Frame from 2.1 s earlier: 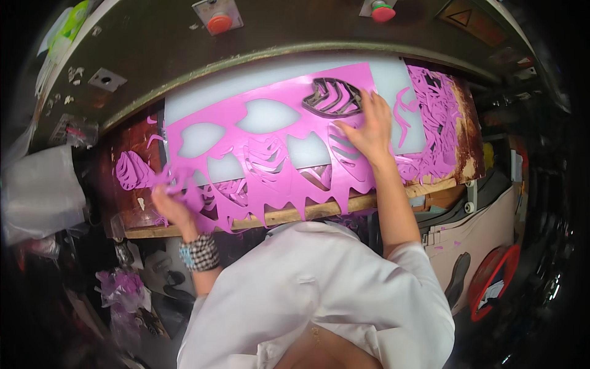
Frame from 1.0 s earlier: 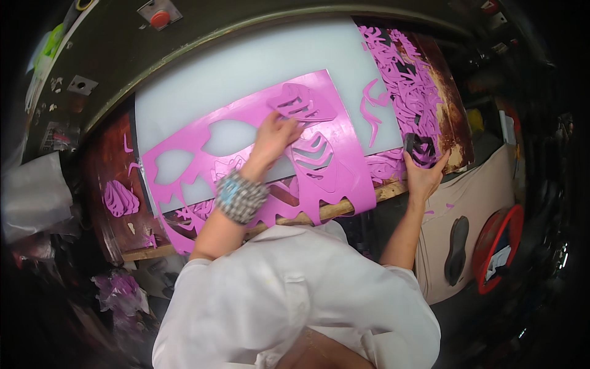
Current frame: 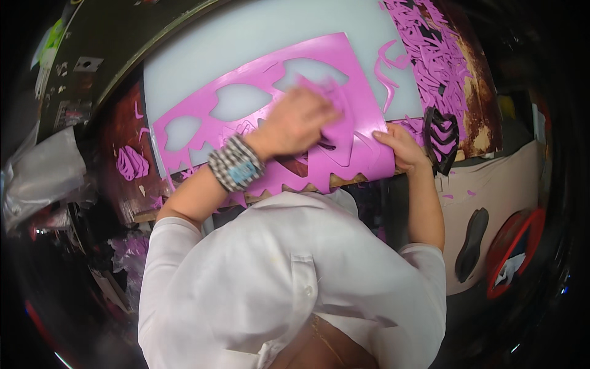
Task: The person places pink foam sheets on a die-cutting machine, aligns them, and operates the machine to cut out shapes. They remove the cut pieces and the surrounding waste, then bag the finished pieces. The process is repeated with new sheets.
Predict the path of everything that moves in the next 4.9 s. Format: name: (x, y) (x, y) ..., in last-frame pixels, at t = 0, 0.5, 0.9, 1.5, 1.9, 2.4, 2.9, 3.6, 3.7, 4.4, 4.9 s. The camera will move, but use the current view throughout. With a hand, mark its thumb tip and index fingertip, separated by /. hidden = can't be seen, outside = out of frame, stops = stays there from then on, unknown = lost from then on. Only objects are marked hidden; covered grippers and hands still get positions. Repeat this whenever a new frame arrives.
pink foam sheet with many cutouts: (272, 125) (276, 127) (276, 132) (286, 126) (293, 126) (269, 121) (223, 187) (307, 296) stops
large smooth pink foam sheet: hidden hidden hidden hidden hidden hidden hidden (348, 355) (348, 355) (348, 355) (412, 290)
handful of pink cut foam pieces: (324, 103) (300, 94) (197, 128) (148, 141) (133, 162) hidden hidden hidden hidden hidden hidden
left hand: (311, 123)/(333, 110) (296, 104)/(289, 91) (202, 133)/(194, 115) (145, 148)/(140, 139) (136, 171)/(126, 158) (175, 198)/(173, 193) (192, 308)/(187, 305) (340, 346)/(340, 345) (369, 318)/(371, 316) (369, 274)/(368, 270) (380, 250)/(378, 248)
right hand: (372, 133)/(361, 130) (383, 135)/(379, 118) (293, 159)/(295, 147) (304, 140)/(301, 138) (389, 126)/(403, 120) (312, 103)/(323, 86) (179, 190)/(184, 175) (317, 329)/(320, 324) (315, 328)/(318, 321) (306, 303)/(306, 301) (304, 299)/(302, 294)

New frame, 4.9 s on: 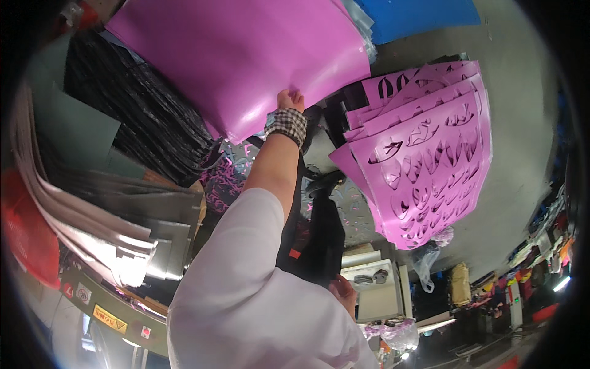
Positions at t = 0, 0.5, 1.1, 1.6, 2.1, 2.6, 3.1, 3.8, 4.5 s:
large smooth pink foam sheet: (244, 51) (211, 26) (265, 346) outside outside outside (180, 326) (191, 320) (182, 307)
left hand: (288, 87)/(291, 87) (267, 92)/(282, 93) (273, 317)/(311, 297) outside outside/(216, 363) outside (243, 327)/(247, 326) (210, 322)/(206, 324) (194, 316)/(192, 316)
right hand: (331, 288)/(335, 277) (352, 272)/(356, 262) (392, 248)/(403, 232) (414, 250)/(431, 229) (209, 283)/(209, 275) (166, 319)/(166, 312) (141, 287)/(145, 283) (136, 295)/(122, 296) (123, 301)/(113, 289)

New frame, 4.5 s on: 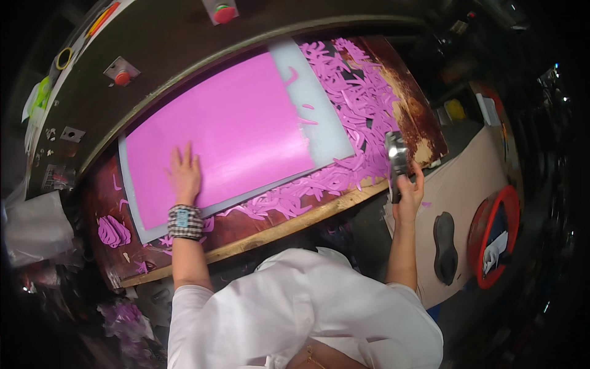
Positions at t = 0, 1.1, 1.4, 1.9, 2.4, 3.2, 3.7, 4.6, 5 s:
black metal cutting die: (397, 164) (423, 213) (387, 176) (159, 175) (147, 194) (165, 219) (165, 219) (176, 208) (195, 201)
large smooth pink foam sheet: (219, 138) (211, 146) (211, 146) (207, 138) (216, 182) stops
single slotted pink foam piece: hidden hidden hidden hidden hidden hidden hidden (166, 216) (170, 229)
left hand: (196, 156)/(187, 141) (377, 154)/(382, 127) (245, 155)/(244, 139) (163, 202)/(148, 193) (158, 203)/(139, 196) (179, 233)/(177, 230) (189, 259)/(189, 262) (167, 220)/(167, 219) (157, 237)/(161, 236)
right hand: (398, 176)/(409, 161) (431, 230)/(428, 212) (381, 200)/(411, 173) (177, 190)/(181, 147) (172, 203)/(160, 172) (288, 118)/(351, 95) (259, 242)/(263, 242) (179, 222)/(188, 187) (198, 219)/(199, 187)

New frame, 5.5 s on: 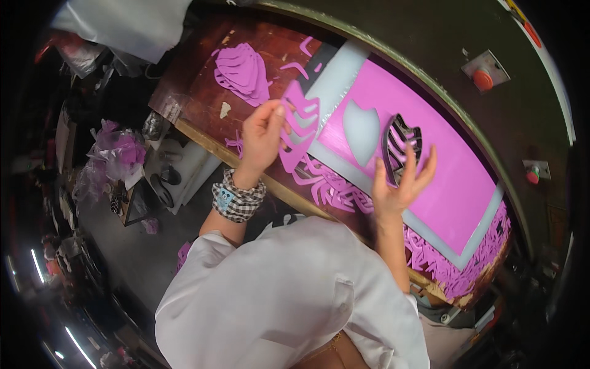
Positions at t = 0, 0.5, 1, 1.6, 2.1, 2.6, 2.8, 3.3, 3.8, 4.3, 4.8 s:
black metal cutting die: (402, 149) (404, 148) (404, 148) (404, 143) (418, 156) (194, 154) (177, 122) (143, 170) (128, 182) (120, 184) (117, 188)
stack of pink cut foam pieces: (242, 73) (242, 73) (251, 72) (268, 51) (217, 123) (199, 233) (190, 225) (165, 221) (147, 231) (146, 233) hidden
single slotted pink foam piece: (299, 125) (313, 151) (249, 68) hidden hidden hidden hidden hidden hidden hidden hidden
left hand: (275, 107)/(286, 107) (280, 121)/(292, 121) (228, 72)/(216, 79) (268, 47)/(236, 49) (196, 135)/(203, 106) (184, 243)/(190, 221) (173, 231)/(179, 210) (156, 231)/(161, 220) (141, 239)/(145, 232) (139, 239)/(143, 233) unknown
right hand: (376, 158)/(404, 141) (352, 162)/(352, 155) (420, 177)/(437, 168) (388, 161)/(420, 143) (421, 170)/(442, 151) (221, 153)/(220, 129) (193, 124)/(198, 99) (154, 170)/(150, 157) (134, 183)/(134, 171) (127, 191)/(123, 176) (130, 187)/(130, 180)

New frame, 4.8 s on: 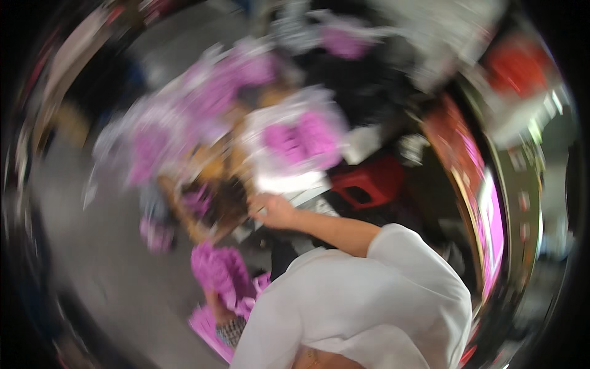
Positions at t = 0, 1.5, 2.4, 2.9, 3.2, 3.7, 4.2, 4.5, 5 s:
stack of pink cut foam pieces: hidden (409, 178) (295, 143) (309, 130) stops
open clear bag of pink pieces: (297, 137) (297, 137) (326, 131) (332, 121) (337, 126) (328, 126) (342, 116) (333, 124) (333, 133)
small knotted bag of pink pieces: (346, 39) (346, 39) (346, 39) (346, 39) (354, 34) (325, 28) (323, 137) (347, 132) (351, 138)
right hand: (253, 213)/(252, 199) (427, 178)/(414, 173) (364, 104)/(355, 106) (370, 110)/(369, 112) (369, 127)/(368, 126) (370, 117)/(361, 115) (368, 97)/(352, 87) (384, 101)/(367, 87) (388, 103)/(381, 90)

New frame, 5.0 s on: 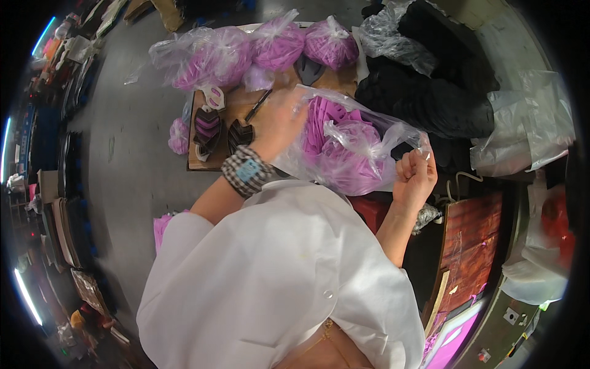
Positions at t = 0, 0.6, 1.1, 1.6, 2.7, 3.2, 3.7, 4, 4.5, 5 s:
open clear bag of pink pieces: (343, 143) (320, 138) (284, 145) (313, 148) (323, 141) (307, 144) (312, 149) (321, 144) (333, 126) (330, 142)
large loose-topped bag of pink pieces: (210, 59) (210, 59) (210, 59) (210, 59) (210, 59) (216, 54) (216, 51) (203, 71) (258, 138) (276, 148)
left hand: (311, 114)/(308, 97) (341, 159)/(368, 113) (350, 248)/(349, 237) (323, 186)/(352, 150) (303, 138)/(314, 109) (207, 55)/(173, 39) (192, 15)/(195, 10) (185, 21)/(199, 3) (344, 174)/(369, 154) (331, 170)/(319, 118)
right hand: (416, 150)/(420, 133) (429, 160)/(432, 153) (281, 137)/(267, 139) (307, 189)/(306, 178) (327, 124)/(331, 126) (348, 132)/(346, 144) (382, 146)/(367, 152) (386, 124)/(371, 124) (336, 147)/(345, 135) (350, 139)/(347, 130)

